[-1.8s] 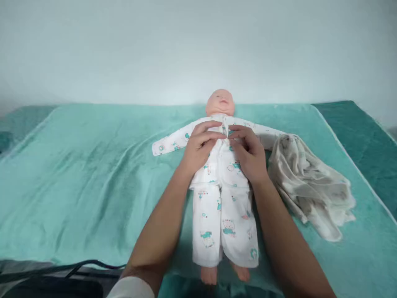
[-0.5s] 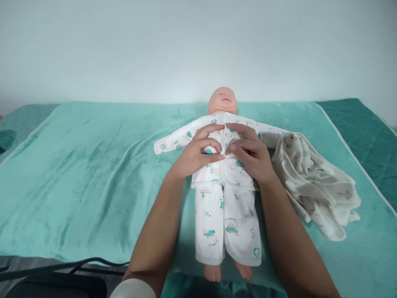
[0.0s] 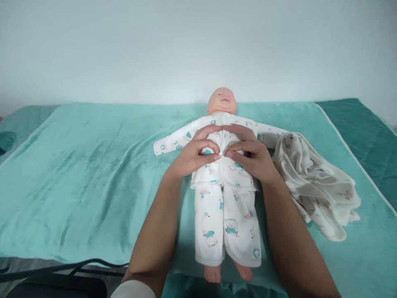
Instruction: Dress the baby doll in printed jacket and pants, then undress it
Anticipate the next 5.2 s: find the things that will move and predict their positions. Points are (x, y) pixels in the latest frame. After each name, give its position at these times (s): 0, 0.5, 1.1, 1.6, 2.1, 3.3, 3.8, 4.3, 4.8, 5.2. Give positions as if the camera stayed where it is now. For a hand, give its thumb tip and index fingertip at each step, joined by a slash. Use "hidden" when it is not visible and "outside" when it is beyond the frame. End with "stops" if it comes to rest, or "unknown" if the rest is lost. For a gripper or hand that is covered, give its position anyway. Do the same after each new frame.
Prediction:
white printed baby jacket: (223, 151) (224, 150) (224, 150) (224, 150) (224, 150) (257, 141) (253, 136) (194, 142) (189, 146) (189, 147)
left hand: (221, 156)/(219, 158) (221, 155)/(222, 155) (224, 157)/(221, 156) (226, 156)/(221, 156) (225, 154)/(219, 154) (150, 133)/(154, 141) (184, 133)/(183, 127) (192, 132)/(191, 132) (176, 132)/(177, 135) (180, 128)/(179, 130)
right hand: (227, 154)/(224, 157) (225, 155)/(223, 158) (223, 156)/(225, 155) (220, 159)/(226, 156) (222, 158)/(229, 157) (290, 131)/(288, 129) (253, 135)/(261, 125) (244, 126)/(237, 120) (264, 124)/(255, 123) (253, 123)/(246, 118)

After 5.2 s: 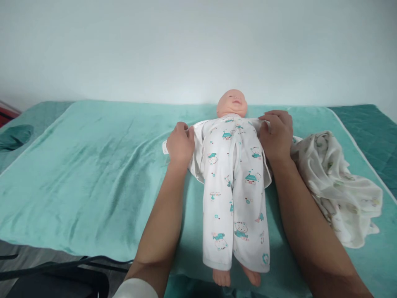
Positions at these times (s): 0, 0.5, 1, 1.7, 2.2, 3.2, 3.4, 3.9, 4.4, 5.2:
baby doll: (233, 160) (233, 160) (233, 156) (231, 161) (231, 162) (246, 159) (247, 159) (238, 165) (236, 160) (231, 158)
white printed baby jacket: (198, 147) (198, 148) (192, 145) (198, 160) (199, 156) (206, 160) (206, 160) (204, 162) (201, 161) (263, 158)
left hand: (190, 128)/(188, 130) (190, 125)/(189, 130) (176, 125)/(176, 129) (200, 133)/(206, 125) (190, 135)/(194, 127) (181, 142)/(185, 129) (181, 144)/(183, 128) (189, 142)/(189, 128) (184, 144)/(184, 129) (265, 136)/(264, 134)
right hand: (265, 125)/(257, 121) (251, 121)/(244, 122) (247, 117)/(250, 130) (208, 130)/(205, 123) (208, 138)/(208, 128) (219, 127)/(216, 123) (220, 127)/(216, 123) (205, 133)/(203, 128) (266, 138)/(260, 127) (268, 133)/(266, 130)

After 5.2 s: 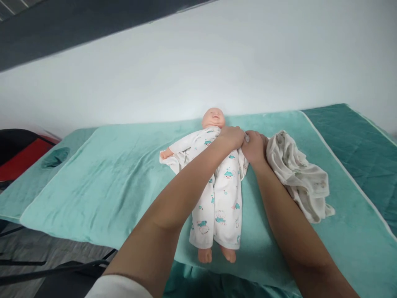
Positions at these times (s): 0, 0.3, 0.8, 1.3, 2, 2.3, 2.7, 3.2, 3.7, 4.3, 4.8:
baby doll: (216, 161) (215, 161) (216, 161) (203, 160) (199, 161) (202, 164) (206, 167) (194, 163) stops
white printed baby jacket: (243, 159) (243, 156) (245, 157) (240, 159) (239, 159) (240, 161) (240, 158) (226, 163) (207, 170) stops
white printed baby pants: (217, 192) (217, 192) (217, 192) (217, 192) (217, 192) (217, 192) (217, 192) (217, 192) (204, 190) (205, 194) (204, 197)
left hand: (238, 140)/(240, 139) (237, 140)/(239, 138) (237, 142)/(239, 140) (217, 136)/(225, 129) (213, 137)/(221, 129) (217, 138)/(225, 132) (227, 141)/(233, 135) (198, 139)/(201, 136) (191, 145)/(187, 145) (193, 146)/(188, 152) (187, 152)/(184, 156)
right hand: (243, 138)/(243, 135) (246, 137)/(244, 135) (246, 137)/(245, 135) (253, 138)/(254, 132) (253, 137)/(256, 132) (256, 134)/(258, 130) (262, 131)/(264, 127) (235, 136)/(234, 132) (211, 146)/(215, 136) (206, 158)/(216, 147) (212, 157)/(230, 162)

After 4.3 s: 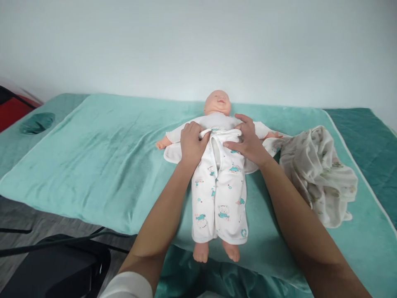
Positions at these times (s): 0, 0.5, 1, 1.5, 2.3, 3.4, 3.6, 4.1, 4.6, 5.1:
white printed baby pants: (219, 185) (217, 187) (219, 193) (219, 194) (218, 179) (219, 185) (220, 186) (220, 189) (221, 194) (222, 197)
left hand: (207, 131)/(201, 137) (198, 136)/(196, 140) (196, 151)/(195, 152) (200, 157)/(194, 148) (203, 141)/(196, 141) (203, 156)/(196, 168) (209, 167)/(199, 172) (212, 165)/(200, 169) (213, 177)/(201, 184) (211, 189)/(203, 186)
right hand: (222, 146)/(233, 135) (230, 145)/(249, 153) (227, 160)/(244, 160) (236, 159)/(240, 157) (228, 155)/(241, 146) (237, 154)/(240, 158) (241, 156)/(242, 158) (236, 172)/(238, 171) (232, 177)/(238, 178) (237, 184)/(238, 181)

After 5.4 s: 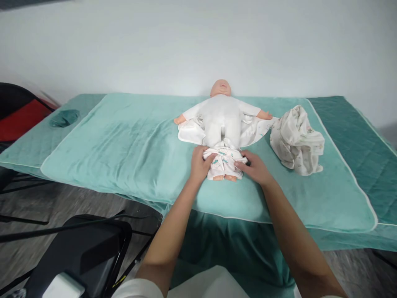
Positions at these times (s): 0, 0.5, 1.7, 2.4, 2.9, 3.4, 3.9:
white printed baby pants: (225, 163) (221, 157) (223, 170) (219, 160) (225, 149) (216, 145) (179, 99)
left hand: (212, 154)/(210, 152) (210, 148)/(208, 147) (211, 178)/(209, 175) (184, 164)/(193, 153) (183, 108)/(177, 110) (165, 73)/(166, 80) (184, 93)/(130, 22)
right hand: (233, 164)/(236, 161) (224, 175)/(232, 155) (230, 179)/(238, 175) (237, 147)/(260, 139) (236, 92)/(245, 79) (246, 113)/(264, 119) (144, 49)/(144, 20)

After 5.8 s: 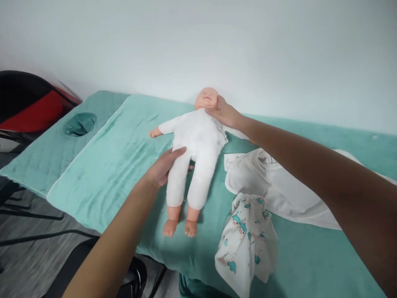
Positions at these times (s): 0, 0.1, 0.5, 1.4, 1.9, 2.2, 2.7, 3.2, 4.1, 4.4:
white printed baby jacket: (288, 185) (288, 185) (288, 185) hidden hidden outside outside outside outside outside
white printed baby pants: (247, 240) (247, 240) (247, 240) hidden hidden outside outside outside hidden hidden
left hand: (189, 148)/(192, 148) (188, 148)/(191, 151) (240, 213)/(230, 207) unknown

